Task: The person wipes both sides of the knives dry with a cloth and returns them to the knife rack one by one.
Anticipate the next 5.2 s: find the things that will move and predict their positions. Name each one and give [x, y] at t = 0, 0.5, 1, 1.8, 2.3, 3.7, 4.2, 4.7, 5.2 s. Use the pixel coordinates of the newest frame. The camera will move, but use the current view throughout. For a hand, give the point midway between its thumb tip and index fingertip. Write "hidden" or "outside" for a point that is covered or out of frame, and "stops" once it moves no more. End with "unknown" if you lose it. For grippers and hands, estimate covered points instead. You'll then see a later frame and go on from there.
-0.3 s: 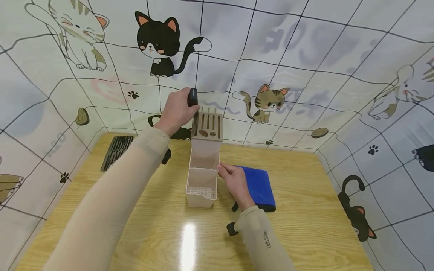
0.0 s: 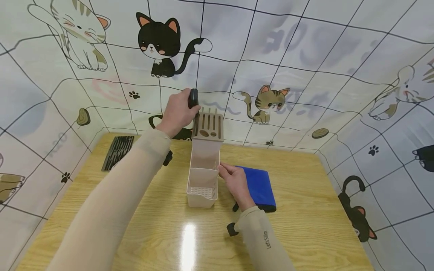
black-handled cleaver with ridged blade: [117, 157] [117, 157] [117, 157] [117, 157] [117, 157] [122, 159] [124, 161] [131, 162] [141, 153]
left hand: [199, 104] [196, 106] [177, 122] [140, 150] [129, 163] [120, 187] [121, 193] [129, 192] [132, 183]
right hand: [221, 165] [222, 165] [222, 166] [239, 176] [244, 184] [246, 190] [245, 191] [246, 192] [249, 187]

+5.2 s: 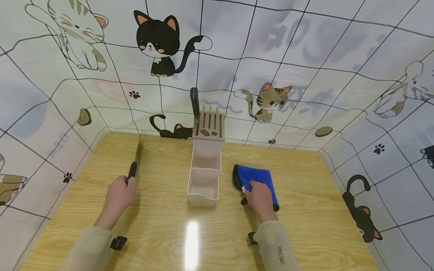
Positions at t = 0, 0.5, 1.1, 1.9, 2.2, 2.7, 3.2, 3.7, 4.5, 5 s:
black-handled cleaver with ridged blade: [136, 157] [150, 157] [158, 151] [174, 156] [183, 157] [194, 156] [193, 158] [191, 155] [192, 160] [193, 161]
blue and black cloth: [256, 184] [250, 178] [243, 174] [234, 166] [231, 165] [218, 152] [215, 154] [211, 161] [214, 157] [211, 160]
left hand: [133, 183] [147, 179] [154, 180] [166, 193] [174, 191] [184, 191] [185, 194] [185, 192] [187, 194] [188, 194]
right hand: [251, 186] [249, 187] [246, 174] [238, 167] [235, 165] [227, 160] [214, 165] [207, 173] [213, 165] [208, 170]

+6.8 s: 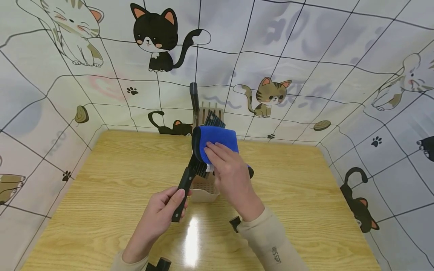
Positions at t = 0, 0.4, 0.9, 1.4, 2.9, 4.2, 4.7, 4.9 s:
black-handled cleaver with ridged blade: [199, 160] [201, 160] [203, 160] [201, 156] [203, 141] [203, 141] [200, 139] [199, 139]
blue and black cloth: [216, 144] [219, 139] [223, 128] [222, 128] [223, 123] [224, 124] [219, 134] [218, 136]
left hand: [190, 194] [190, 196] [190, 197] [189, 192] [193, 176] stops
right hand: [212, 153] [216, 147] [223, 137] [221, 136] [222, 132] [225, 134] [219, 144] [218, 147]

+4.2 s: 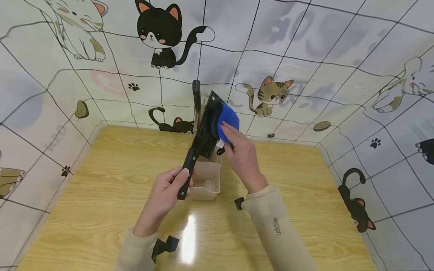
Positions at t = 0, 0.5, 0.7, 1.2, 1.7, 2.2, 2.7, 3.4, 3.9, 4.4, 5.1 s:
blue and black cloth: [227, 123] [222, 132] [220, 134] [221, 132] [228, 117] [233, 109] [236, 106] [233, 105] [229, 116] [221, 129] [214, 140]
right hand: [227, 132] [222, 142] [220, 145] [222, 142] [229, 126] [236, 118] [237, 116] [234, 115] [227, 126] [218, 140] [209, 153]

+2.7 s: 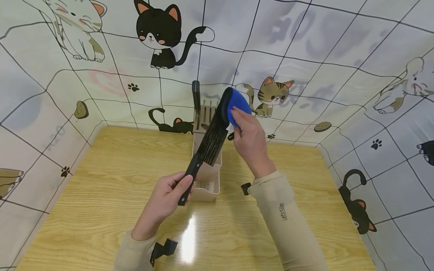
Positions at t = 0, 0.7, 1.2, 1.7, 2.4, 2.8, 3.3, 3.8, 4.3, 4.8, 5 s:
black-handled cleaver with ridged blade: [212, 144] [211, 145] [206, 145] [200, 144] [198, 141] [200, 142] [202, 145] [198, 144] [197, 141] [205, 147] [208, 149]
blue and black cloth: [236, 107] [233, 106] [228, 117] [220, 130] [213, 141] [216, 140] [224, 133] [218, 141] [213, 151] [225, 138] [233, 130]
left hand: [197, 181] [196, 183] [194, 180] [192, 177] [189, 174] [191, 176] [191, 179] [188, 177] [188, 177] [192, 183] [193, 184]
right hand: [236, 116] [234, 116] [226, 127] [217, 141] [209, 154] [213, 151] [223, 142] [214, 153] [209, 163] [224, 148] [230, 139]

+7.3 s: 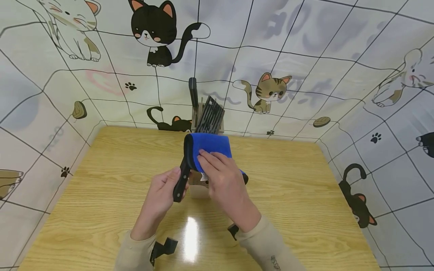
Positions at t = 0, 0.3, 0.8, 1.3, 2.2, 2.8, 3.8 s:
black-handled cleaver with ridged blade: [197, 145] [202, 146] [204, 148] [206, 147] [206, 144] [205, 142] [200, 147]
blue and black cloth: [209, 151] [217, 141] [226, 127] [233, 117] [227, 125] [235, 124] [230, 115]
left hand: [187, 174] [190, 176] [191, 179] [191, 181] [193, 185] [193, 180] [186, 182]
right hand: [205, 161] [211, 152] [222, 136] [232, 126] [228, 132] [239, 129] [237, 123]

